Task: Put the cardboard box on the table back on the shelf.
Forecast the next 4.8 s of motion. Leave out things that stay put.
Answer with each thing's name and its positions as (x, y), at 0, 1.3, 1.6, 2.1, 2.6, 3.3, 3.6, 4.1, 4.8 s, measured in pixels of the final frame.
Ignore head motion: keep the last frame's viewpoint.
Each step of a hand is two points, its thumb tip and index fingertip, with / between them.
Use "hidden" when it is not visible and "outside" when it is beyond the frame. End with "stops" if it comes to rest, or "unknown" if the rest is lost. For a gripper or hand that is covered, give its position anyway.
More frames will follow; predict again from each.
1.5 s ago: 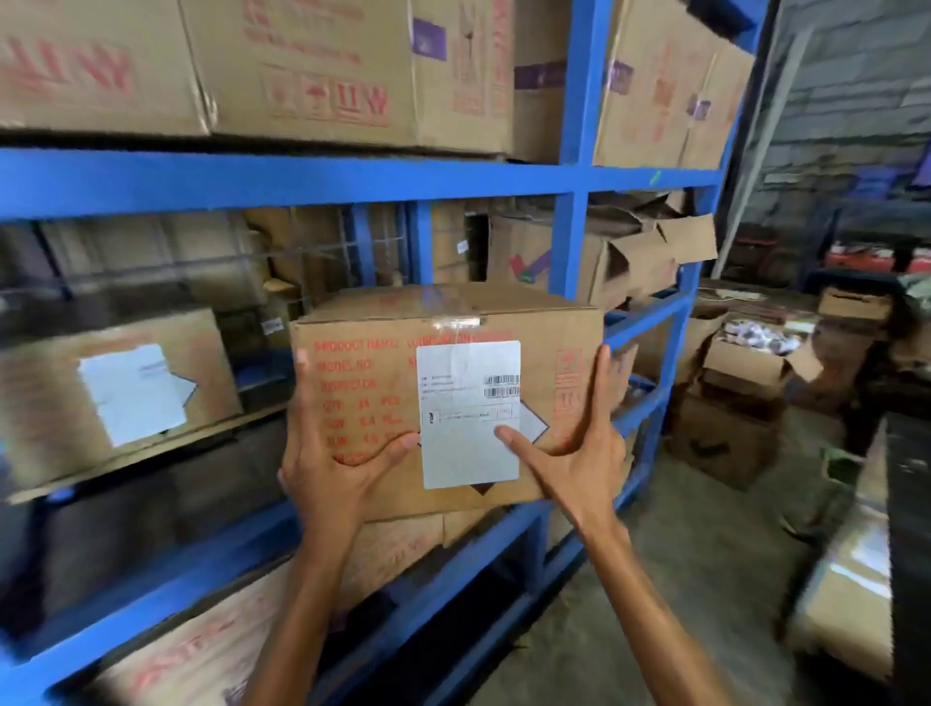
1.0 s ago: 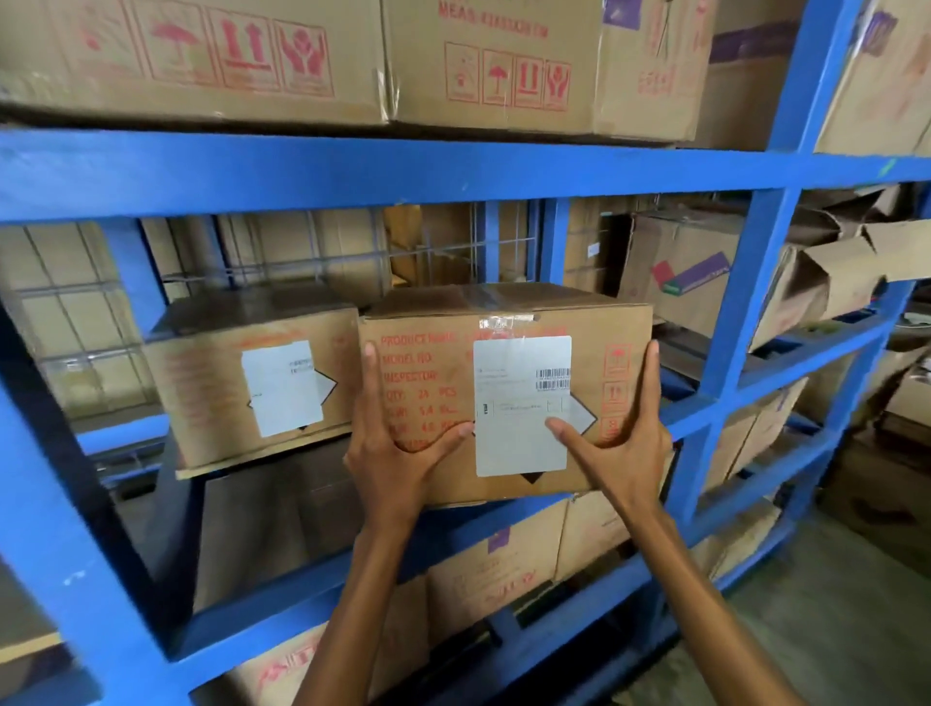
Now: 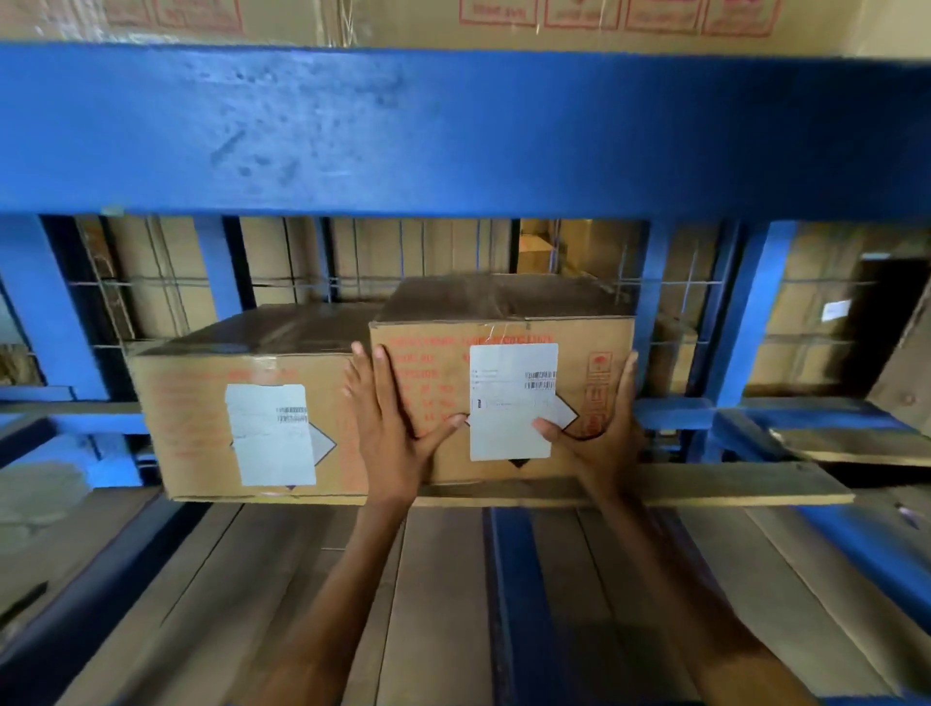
cardboard box with red print and white label: (503, 384) (498, 398) (497, 393) (494, 401) (478, 432) stops
left hand: (459, 409)/(370, 350) (467, 419)/(431, 372) (466, 410)/(435, 369) (479, 434)/(447, 386) (815, 669)/(809, 594) unknown
right hand: (536, 414)/(631, 355) (507, 411)/(536, 360) (502, 408)/(526, 360) (529, 438)/(539, 395) outside unknown

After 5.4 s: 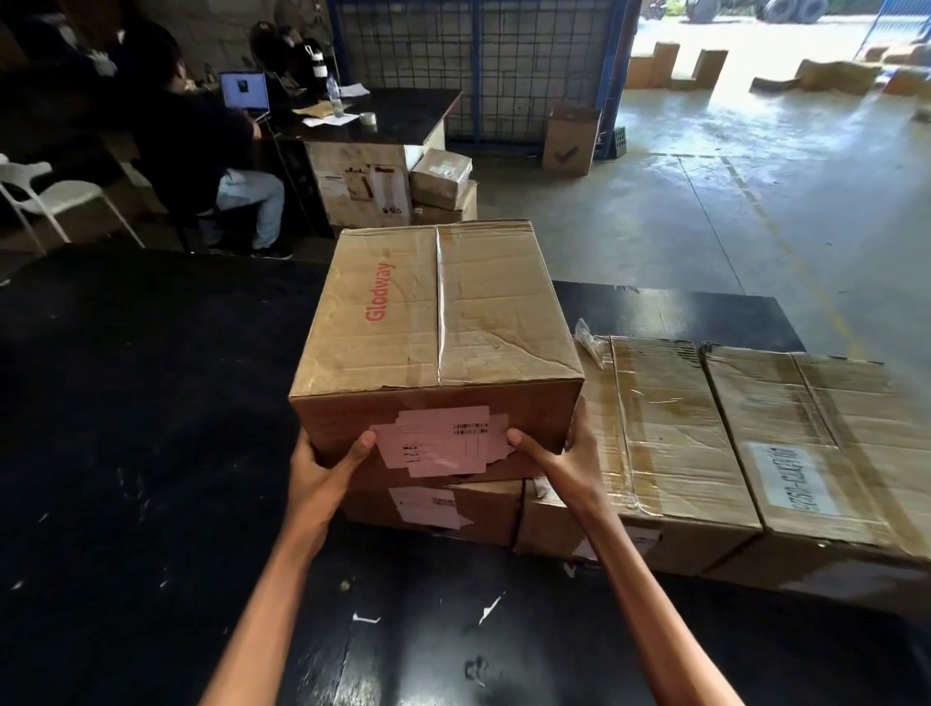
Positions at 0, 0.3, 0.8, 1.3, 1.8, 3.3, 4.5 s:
Glodway cardboard box with layered white labels: (439, 357) (440, 355) (326, 317) outside hidden hidden hidden
left hand: (375, 434)/(347, 411) (388, 422)/(331, 380) (268, 380)/outside unknown
right hand: (504, 436)/(543, 387) (508, 412)/(567, 351) (421, 362)/(546, 240) outside unknown

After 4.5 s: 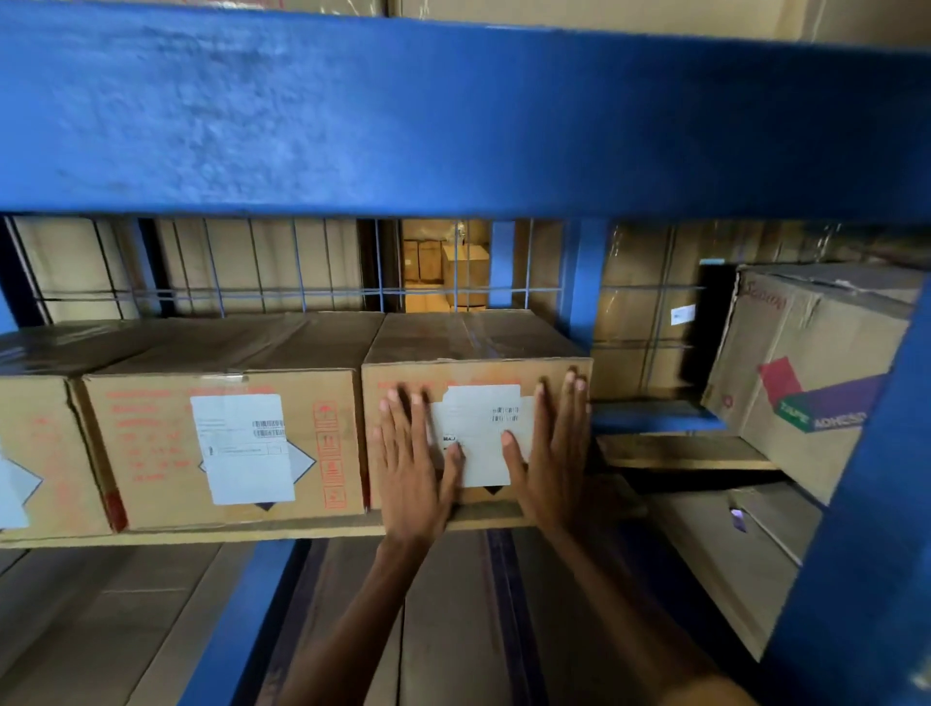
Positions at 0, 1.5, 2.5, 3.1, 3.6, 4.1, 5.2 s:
Glodway cardboard box with layered white labels: (477, 412) (437, 436) stops
left hand: (453, 440)/(408, 392) (588, 663)/(591, 581) unknown
right hand: (508, 428)/(549, 379) (651, 705)/(686, 649) unknown

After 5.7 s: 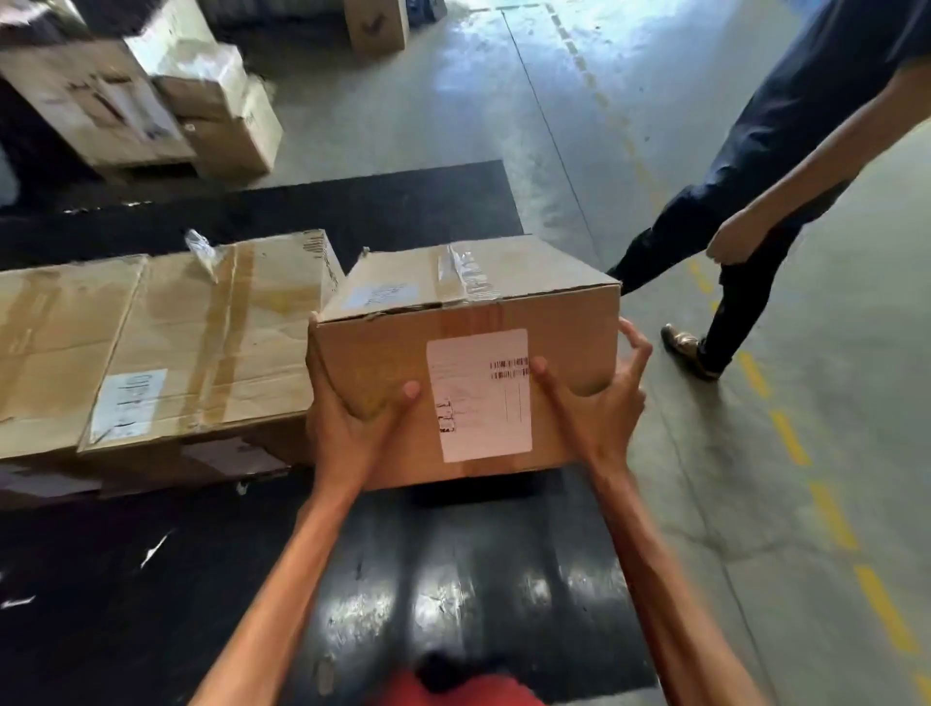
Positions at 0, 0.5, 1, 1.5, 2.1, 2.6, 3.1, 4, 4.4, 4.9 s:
brown-taped cardboard box with handwritten label: (468, 361) (380, 273) outside hidden hidden hidden hidden hidden hidden hidden
left hand: (413, 382)/(318, 324) (221, 302)/outside unknown
right hand: (537, 356)/(609, 316) (449, 281)/(640, 128) outside unknown

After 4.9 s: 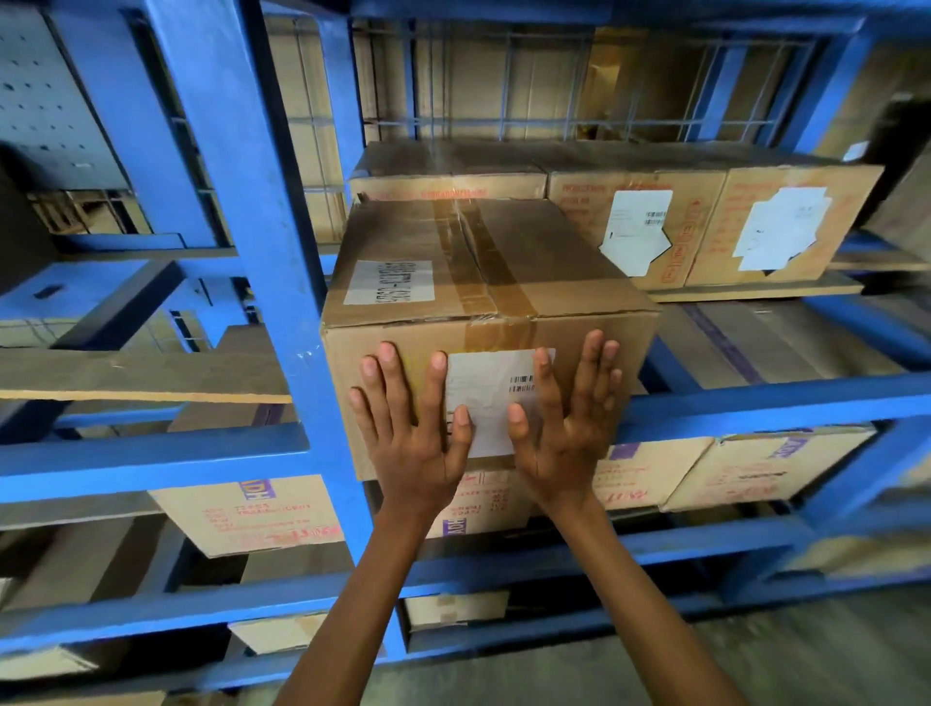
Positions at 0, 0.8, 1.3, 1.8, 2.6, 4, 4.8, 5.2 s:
brown-taped cardboard box with handwritten label: (484, 332) (582, 358) stops
left hand: (459, 400)/(428, 346) outside unknown
right hand: (521, 393)/(554, 339) outside unknown

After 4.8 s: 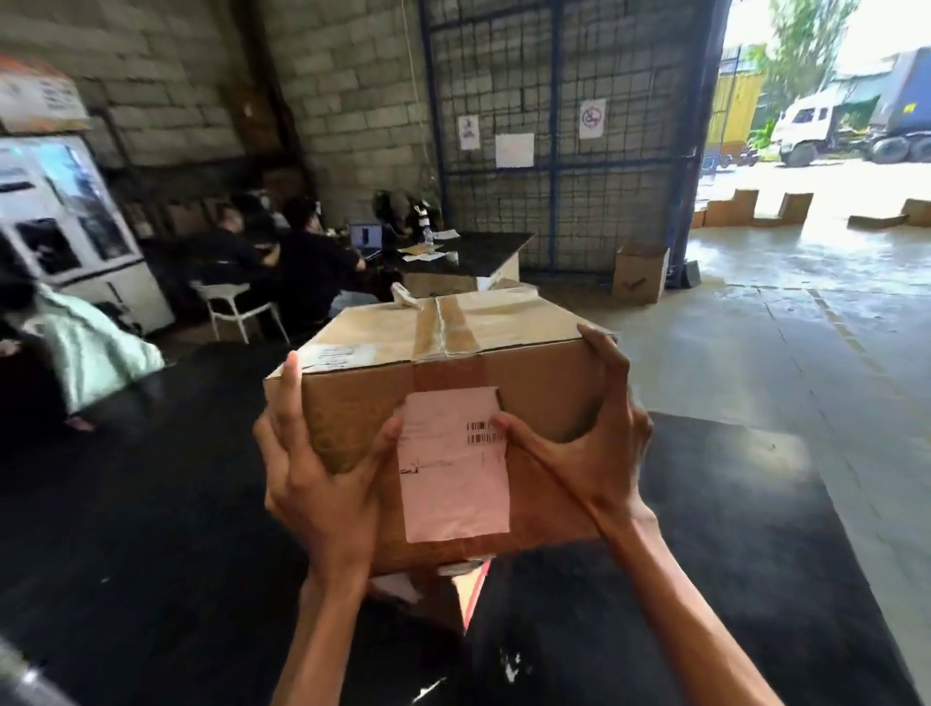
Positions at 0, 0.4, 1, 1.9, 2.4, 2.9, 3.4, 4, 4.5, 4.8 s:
cardboard box with loose tape tuft: (444, 429) outside hidden hidden hidden hidden hidden hidden hidden hidden
left hand: (397, 413)/(284, 355) outside unknown
right hand: (499, 418)/(581, 324) (19, 629)/(148, 448) unknown

